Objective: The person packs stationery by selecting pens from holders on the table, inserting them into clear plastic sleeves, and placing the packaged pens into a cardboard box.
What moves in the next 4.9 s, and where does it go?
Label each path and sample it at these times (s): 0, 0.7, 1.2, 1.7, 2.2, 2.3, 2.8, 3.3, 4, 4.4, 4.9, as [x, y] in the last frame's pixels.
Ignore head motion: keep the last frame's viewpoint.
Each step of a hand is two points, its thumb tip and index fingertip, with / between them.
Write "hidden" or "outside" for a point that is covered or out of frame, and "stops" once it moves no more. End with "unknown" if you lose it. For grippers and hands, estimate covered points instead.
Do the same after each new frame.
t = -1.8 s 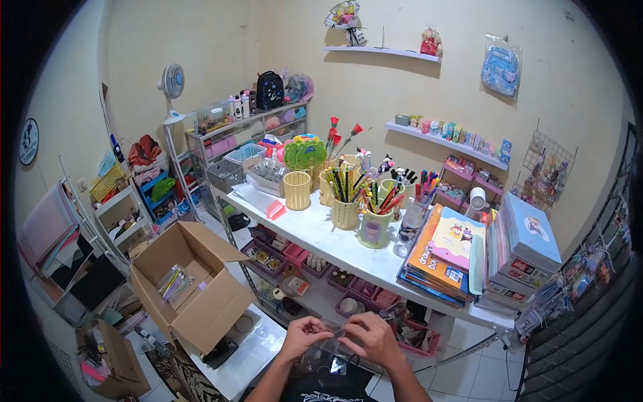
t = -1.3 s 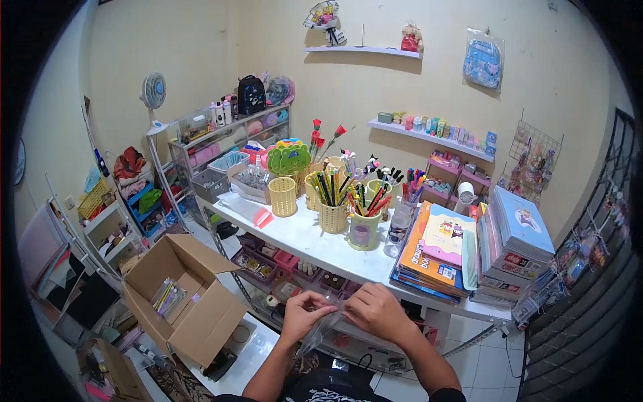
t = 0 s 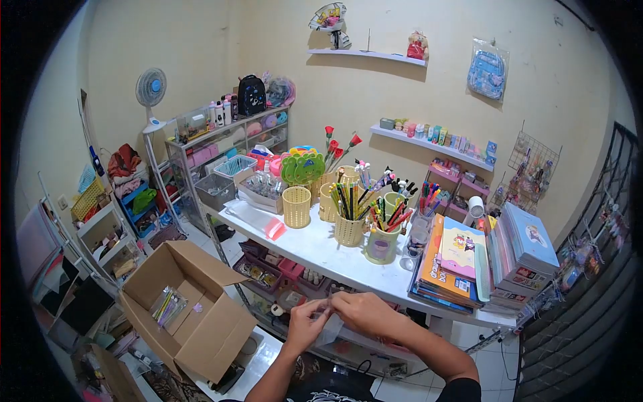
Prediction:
clear plastic sleeve: [327, 324] [332, 327] [339, 330] [333, 312] [325, 312] [323, 315] [316, 313] [322, 313] [330, 312] [329, 310] [315, 313]
black pencil: hidden hidden hidden hidden [371, 209] [368, 207] [366, 192] [352, 259] [335, 316] [335, 316] [321, 321]
left hand: [330, 312]/[330, 301] [335, 339]/[346, 306] [340, 339]/[355, 313] [343, 322]/[344, 298] [333, 327]/[336, 304] [332, 327]/[334, 304] [326, 326]/[327, 303] [331, 324]/[333, 300] [337, 320]/[340, 302] [335, 320]/[339, 301] [321, 321]/[323, 301]
right hand: [341, 314]/[337, 306] [349, 338]/[337, 329] [354, 342]/[333, 329] [350, 306]/[340, 290] [384, 208]/[382, 203] [379, 201]/[379, 198] [385, 172]/[383, 163] [372, 227]/[367, 208] [351, 286]/[347, 274] [375, 225]/[373, 220] [369, 186]/[374, 184]

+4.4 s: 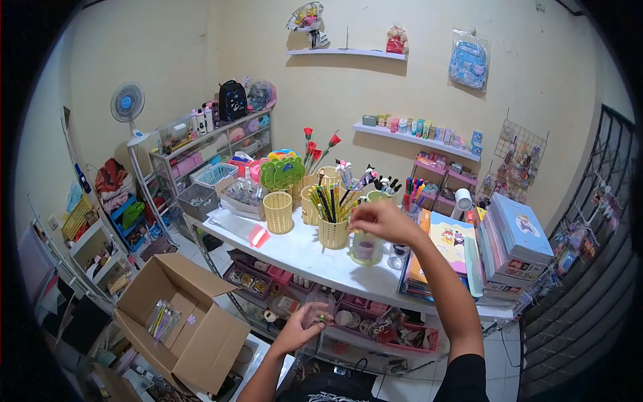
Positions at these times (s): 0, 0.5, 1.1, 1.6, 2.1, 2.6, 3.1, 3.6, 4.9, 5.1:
clear plastic sleeve: [316, 316] [303, 320] [302, 319] [311, 325] [310, 327] [308, 327] [314, 331] [321, 331] [316, 327] [316, 327]
black pencil: [323, 322] [309, 328] [309, 327] [319, 335] hidden hidden hidden hidden hidden hidden
black pencil: hidden [345, 197] [339, 219] [317, 296] [313, 336] [311, 337] [318, 334] [324, 336] hidden hidden
pink pen: hidden hidden hidden hidden hidden [413, 198] [430, 160] [342, 275] [313, 326] [312, 327]
left hand: [323, 326]/[326, 306] [309, 327]/[310, 307] [310, 327]/[312, 304] [318, 333]/[322, 310] [315, 333]/[319, 313] [312, 334]/[315, 314] [321, 332]/[323, 312] [330, 335]/[333, 314] [321, 332]/[324, 312] [321, 333]/[324, 315]
right hand: [355, 227]/[354, 222] [350, 186]/[355, 184] [376, 178]/[371, 173] [326, 269]/[323, 263] [370, 242]/[367, 237] [414, 193]/[414, 190] [458, 141]/[457, 137] [356, 251]/[355, 244] [416, 182]/[419, 179] [417, 185]/[420, 183]

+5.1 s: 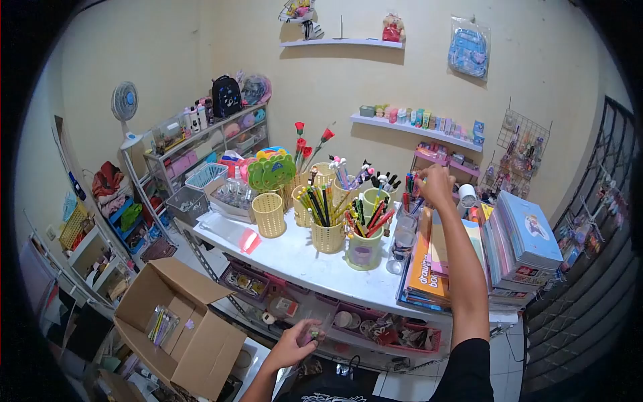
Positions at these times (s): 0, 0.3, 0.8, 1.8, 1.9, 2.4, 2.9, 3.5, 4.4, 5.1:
clear plastic sleeve: [310, 338] [311, 335] [313, 348] [308, 353] [306, 353] [294, 351] [290, 346] [297, 351] [312, 357] [294, 360]
pink pen: [306, 338] [308, 343] [311, 352] [304, 361] [301, 361] hidden hidden hidden hidden [296, 366]
pink pen: [417, 188] [431, 155] [352, 293] [308, 357] [305, 358] [293, 360] [289, 352] [296, 355] hidden [298, 366]
lavender pen with character topper: hidden hidden hidden hidden hidden [361, 177] [360, 175] [362, 206] [308, 354] [292, 361]
left hand: [315, 344]/[318, 324] [315, 341]/[319, 321] [321, 350]/[326, 327] [312, 353]/[321, 332] [312, 352]/[319, 331] [300, 348]/[306, 328] [293, 346]/[297, 324] [303, 348]/[308, 326] [319, 358]/[327, 337] [288, 349]/[309, 320]
right hand: [418, 182]/[421, 179] [453, 137]/[457, 136] [376, 265]/[380, 261] [326, 304]/[324, 295] [334, 283]/[334, 274] [372, 170]/[372, 168] [366, 171]/[371, 168] [405, 169]/[403, 160] [323, 337]/[319, 325] [308, 357]/[310, 335]

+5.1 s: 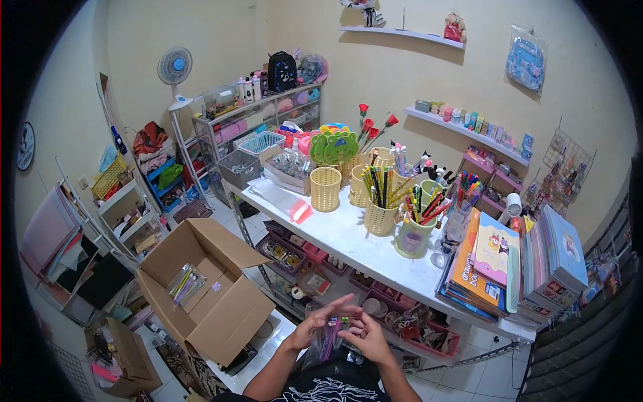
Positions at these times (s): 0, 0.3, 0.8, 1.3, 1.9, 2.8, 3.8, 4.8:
clear plastic sleeve: [328, 337] [337, 328] [335, 320] [334, 323] [329, 325] [329, 335] [331, 325] [338, 329]
pink pen: [328, 343] [337, 334] [336, 324] hidden hidden hidden hidden hidden
pink pen: [331, 343] [340, 334] [339, 324] hidden hidden hidden hidden [342, 335]
lavender pen with character topper: [325, 337] [334, 327] [333, 321] [335, 324] [330, 325] hidden [333, 328] [339, 332]
left hand: [329, 324]/[353, 298] [332, 316]/[332, 296] [320, 305]/[328, 301] [306, 304]/[309, 304] [312, 310]/[311, 308] [328, 327]/[329, 323] [316, 311]/[315, 312] [327, 318]/[332, 316]
right hand: [340, 336]/[346, 314] [350, 324]/[352, 316] [353, 309]/[349, 306] [354, 314]/[350, 312] [351, 317]/[351, 310] [340, 328]/[337, 319] [350, 321]/[347, 317] [357, 314]/[354, 309]

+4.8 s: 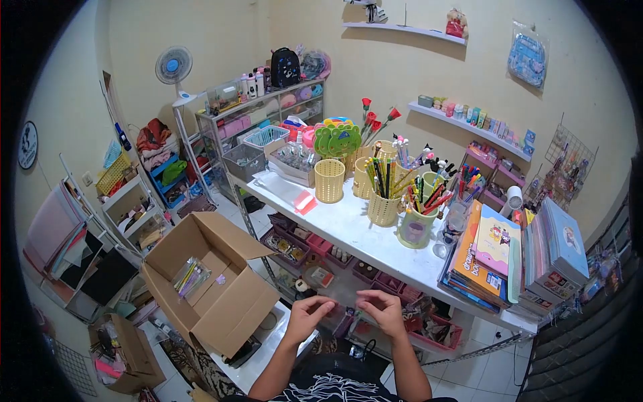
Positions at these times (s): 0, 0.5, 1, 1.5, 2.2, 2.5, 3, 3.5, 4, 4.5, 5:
pink pen: hidden hidden hidden hidden hidden [344, 326] [334, 326] hidden hidden hidden [344, 309]
pink pen: [346, 324] [340, 323] [340, 315] [344, 316] [346, 323] [347, 326] [337, 326] [342, 320] [344, 316] [345, 312] [347, 308]
lavender pen with character topper: [343, 321] [338, 321] [338, 313] [342, 313] [348, 310] [342, 320] [333, 322] [336, 314] [333, 305] [338, 304] [342, 305]
left hand: [331, 307]/[336, 305] [324, 303]/[327, 303] [318, 297]/[321, 295] [322, 299]/[323, 294] [328, 298]/[326, 295] [331, 296]/[327, 296] [331, 305]/[330, 291] [335, 313]/[330, 297] [336, 309]/[325, 292] [336, 310]/[330, 291] [339, 312]/[338, 303]
right hand: [361, 302]/[358, 298] [364, 304]/[364, 292] [360, 303]/[363, 292] [364, 303]/[361, 297] [367, 301]/[368, 295] [360, 301]/[360, 293] [354, 307]/[349, 298] [346, 305]/[346, 293] [342, 309]/[342, 295] [346, 304]/[345, 297] [356, 295]/[359, 277]

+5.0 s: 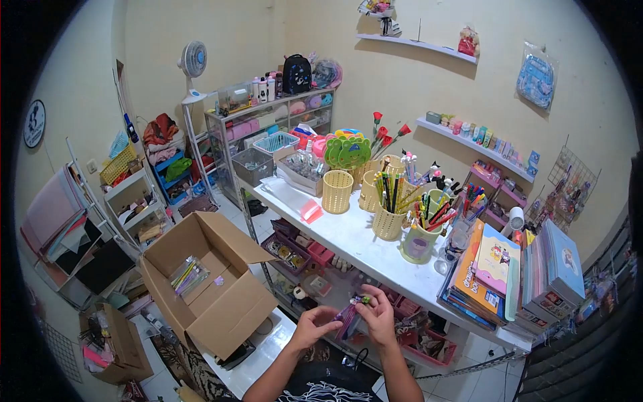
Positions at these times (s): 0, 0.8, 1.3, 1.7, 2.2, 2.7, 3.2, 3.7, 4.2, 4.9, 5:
clear plastic sleeve: [346, 317] [342, 321] [339, 324] [341, 325] [344, 321] [343, 321] [344, 316] [343, 324] [341, 331] [342, 323] [344, 317]
black pencil: hidden hidden hidden hidden hidden hidden hidden hidden [353, 336] [354, 327] [356, 321]
black pencil: hidden hidden hidden hidden hidden hidden hidden hidden [350, 335] [352, 327] [355, 321]
pink pen: [345, 319] [339, 325] [335, 329] [336, 330] hidden hidden hidden hidden [343, 337] [344, 330] [346, 321]
pink pen: [348, 319] [342, 325] [338, 329] [339, 330] [342, 327] [340, 330] [342, 332] [343, 335] [345, 337] [347, 330] [349, 322]
lavender pen with character topper: [343, 315] [331, 316] [332, 324] [333, 326] [338, 325] [337, 327] [342, 321] [341, 323] [338, 333] [340, 325] [343, 317]
left hand: [338, 322]/[338, 313] [338, 321]/[334, 315] [332, 316]/[334, 310] [329, 313]/[337, 309] [326, 313]/[330, 309] [322, 312]/[324, 307] [328, 316]/[326, 308] [323, 318]/[319, 314] [325, 309]/[321, 308] [337, 314]/[331, 296] [333, 308]/[316, 286]
right hand: [357, 306]/[361, 288] [350, 309]/[352, 306] [356, 313]/[357, 308] [359, 313]/[360, 309] [364, 311]/[366, 308] [364, 318]/[362, 312] [364, 319]/[364, 309] [366, 319]/[365, 313] [361, 313]/[359, 310] [352, 316]/[354, 306] [353, 309]/[358, 299]

